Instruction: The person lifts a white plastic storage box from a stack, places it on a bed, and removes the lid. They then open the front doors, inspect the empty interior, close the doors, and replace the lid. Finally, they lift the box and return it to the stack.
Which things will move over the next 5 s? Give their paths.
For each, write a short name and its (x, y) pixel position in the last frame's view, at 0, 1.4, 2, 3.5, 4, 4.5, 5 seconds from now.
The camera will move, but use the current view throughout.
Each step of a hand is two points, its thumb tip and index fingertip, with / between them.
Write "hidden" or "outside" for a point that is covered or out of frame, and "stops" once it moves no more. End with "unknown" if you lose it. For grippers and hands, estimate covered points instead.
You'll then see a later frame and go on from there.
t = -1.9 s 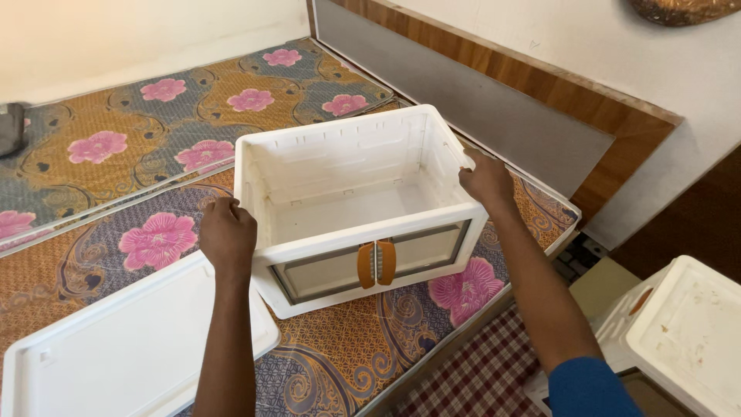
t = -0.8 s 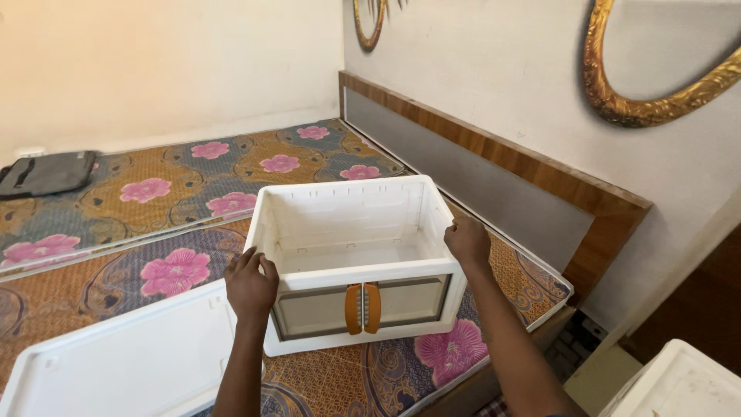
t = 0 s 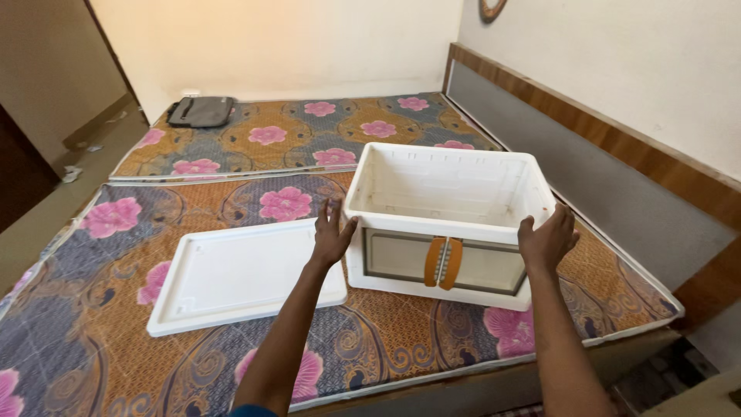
white rectangular plastic lid: (247, 275) (253, 280) (246, 278) (376, 166) (439, 167) (452, 179) (454, 183)
left hand: (353, 219)/(338, 198) (148, 329)/(141, 323) (136, 329)/(127, 323) (265, 203)/(263, 185) (333, 196)/(339, 180) (351, 197)/(356, 184) (355, 195)/(356, 184)
right hand: (530, 217)/(560, 203) (317, 288)/(330, 279) (321, 281)/(328, 262) (478, 198)/(482, 188) (547, 206)/(544, 202) (561, 213)/(554, 208) (565, 223)/(557, 214)

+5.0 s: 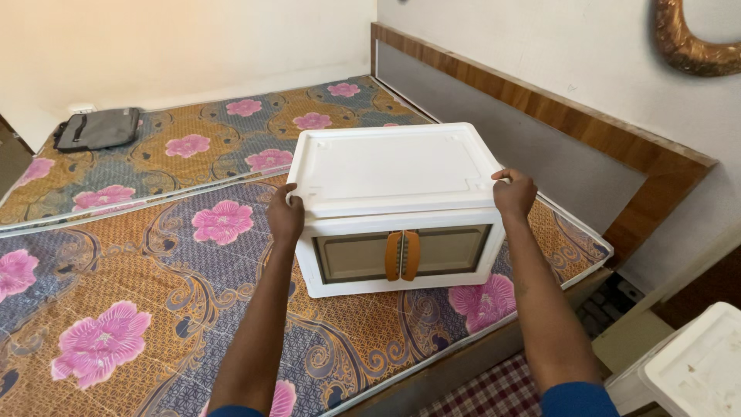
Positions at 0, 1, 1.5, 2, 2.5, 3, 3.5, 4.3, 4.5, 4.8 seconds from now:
left hand: (292, 196)/(291, 184) (291, 205)/(290, 191) (298, 206)/(288, 189) (298, 202)/(294, 183) (299, 182)/(292, 168) (301, 180)/(298, 164) (301, 182)/(297, 170) (313, 194)/(312, 199) (315, 207)/(313, 210) (325, 223)/(317, 211)
right hand: (503, 189)/(494, 181) (503, 190)/(503, 176) (502, 187)/(502, 172) (496, 192)/(501, 177) (485, 184)/(492, 165) (486, 176)/(490, 160) (486, 179)/(491, 165) (501, 177)/(501, 178) (503, 187)/(503, 179) (503, 201)/(512, 190)

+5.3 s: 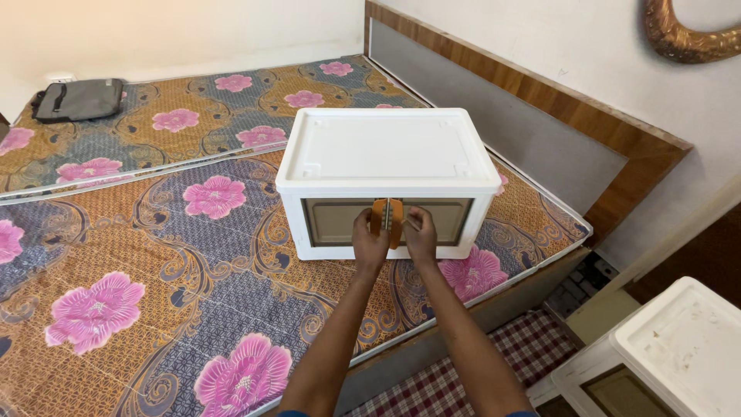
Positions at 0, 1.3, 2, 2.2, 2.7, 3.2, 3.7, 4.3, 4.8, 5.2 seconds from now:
left hand: (382, 226)/(367, 209) (384, 239)/(380, 240) (375, 271)/(372, 274) (363, 283)/(363, 284) (327, 308)/(324, 295) (299, 309)/(282, 302) (293, 310)/(281, 299) (323, 314)/(308, 303) (357, 307)/(349, 299) (377, 287)/(369, 273)
right hand: (403, 219)/(410, 208) (391, 236)/(398, 232) (403, 268)/(404, 267) (412, 277)/(414, 273) (430, 309)/(438, 297) (449, 303)/(463, 291) (487, 299)/(495, 285) (449, 307)/(457, 295) (412, 294)/(413, 286) (399, 279)/(402, 271)

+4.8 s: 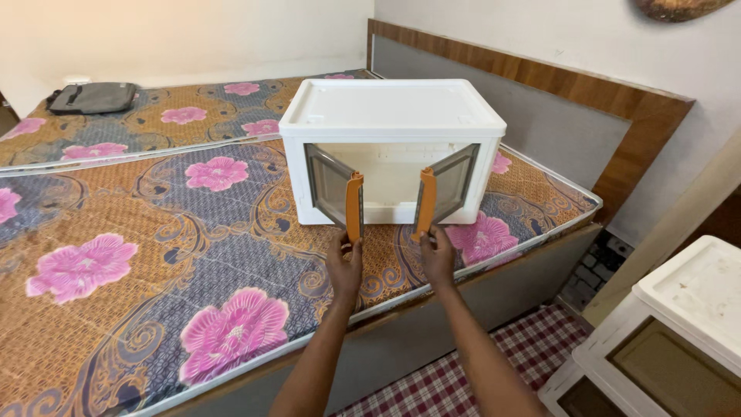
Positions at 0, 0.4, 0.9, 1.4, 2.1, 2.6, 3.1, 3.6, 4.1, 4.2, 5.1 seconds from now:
left hand: (361, 238)/(352, 231) (382, 224)/(374, 209) (392, 224)/(385, 201) (393, 225)/(388, 201) (383, 210)/(369, 195) (383, 195)/(373, 183) (383, 198)/(376, 189) (382, 199)/(376, 193) stops
right hand: (421, 233)/(421, 227) (406, 219)/(409, 212) (395, 223)/(404, 205) (392, 224)/(402, 202) (397, 209)/(402, 201) (396, 199)/(402, 194) (398, 201)/(403, 197) (400, 199)/(405, 197) (399, 197)/(404, 194) (399, 197)/(403, 193) (405, 196)/(410, 195)

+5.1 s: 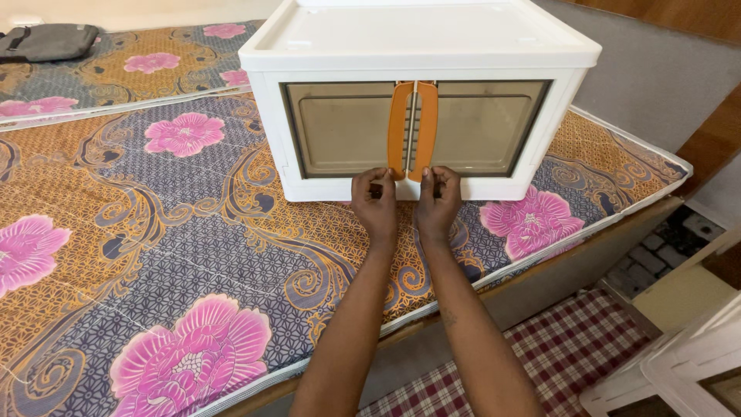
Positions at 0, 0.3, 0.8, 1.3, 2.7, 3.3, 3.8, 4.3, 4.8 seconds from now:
white plastic storage box with orange-handled doors: (415, 101) (414, 101) (416, 97) (412, 99) (406, 83) (403, 83) (453, 60) (728, 32) outside
white rectangular plastic lid: (415, 28) (415, 28) (415, 28) (415, 28) outside outside outside outside hidden
left hand: (389, 174)/(384, 171) (387, 173)/(384, 174) (388, 169)/(384, 162) (364, 178)/(364, 179) (250, 15)/(257, 35) (235, 19)/(248, 25) outside outside outside
right hand: (427, 172)/(433, 170) (429, 172)/(431, 181) (430, 169)/(429, 183) (441, 173)/(428, 180) (577, 4)/(566, 11) (578, 26)/(567, 30) outside outside unknown

